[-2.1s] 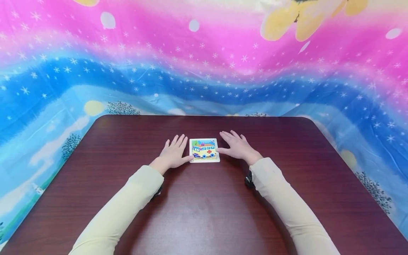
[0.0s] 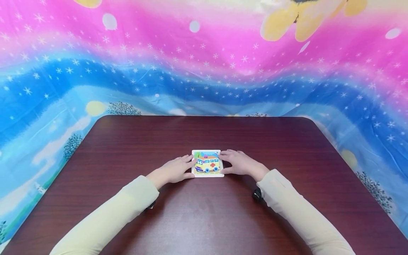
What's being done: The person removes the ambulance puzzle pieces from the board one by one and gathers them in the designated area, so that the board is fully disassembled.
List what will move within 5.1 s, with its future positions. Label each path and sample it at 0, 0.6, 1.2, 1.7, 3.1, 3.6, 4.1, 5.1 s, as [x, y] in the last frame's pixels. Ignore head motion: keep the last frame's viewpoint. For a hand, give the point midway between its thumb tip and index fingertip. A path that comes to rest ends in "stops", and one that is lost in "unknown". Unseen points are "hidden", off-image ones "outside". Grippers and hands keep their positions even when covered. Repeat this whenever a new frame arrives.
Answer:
green corner puzzle piece: [198, 155] [199, 157] [198, 157] [198, 157] [200, 156] [201, 156] [214, 150] [232, 154]
right hand: [222, 165] [222, 168] [213, 160] [203, 159] [203, 156] [205, 154] [219, 149] [237, 153]

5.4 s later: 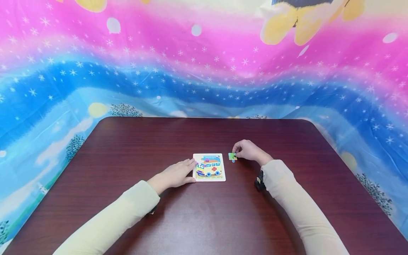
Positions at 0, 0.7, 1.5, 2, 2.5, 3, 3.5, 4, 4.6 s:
blue edge puzzle piece with red siren: [208, 159] [208, 159] [208, 159] [208, 159] [207, 158] [207, 158] [208, 157] [208, 157] [221, 151]
right hand: [237, 155] [236, 153] [213, 155] [207, 161] [206, 162] [206, 161] [208, 160] [211, 159] [224, 152]

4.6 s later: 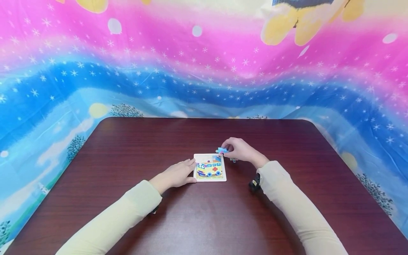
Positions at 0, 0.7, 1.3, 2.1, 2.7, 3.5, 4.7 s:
blue edge puzzle piece with red siren: [222, 151] [240, 151] [245, 156] stops
right hand: [225, 152] [243, 153] [248, 157] [248, 157] [240, 151] [222, 157] [217, 164]

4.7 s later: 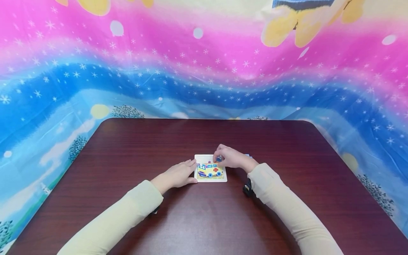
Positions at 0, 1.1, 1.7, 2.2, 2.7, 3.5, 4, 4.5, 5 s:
blue and orange corner puzzle piece: [219, 159] [219, 159] [218, 159] [218, 159] [218, 158] [234, 149] [248, 150] [257, 155] [257, 157]
right hand: [218, 165] [217, 165] [218, 161] [219, 161] [221, 160] [238, 150] [253, 151] [260, 156] [261, 158]

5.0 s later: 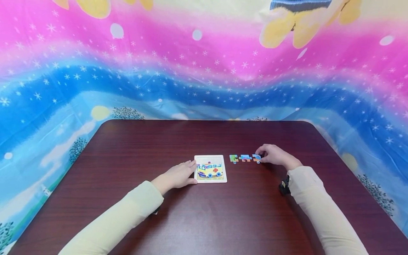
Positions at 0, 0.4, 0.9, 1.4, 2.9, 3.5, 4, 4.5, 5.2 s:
right hand: [260, 158] [261, 158] [258, 157] [244, 153] [204, 169] stops

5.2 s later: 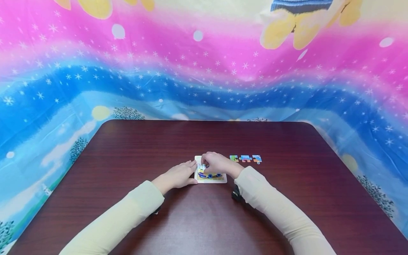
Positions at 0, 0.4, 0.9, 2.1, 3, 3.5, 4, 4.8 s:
ambulance windshield puzzle piece: [201, 167] [202, 167] [203, 165] [236, 167] [236, 170] [237, 172] [237, 172] hidden
right hand: [205, 170] [205, 170] [206, 166] [239, 168] [240, 171] [238, 169] [224, 166] [211, 169]

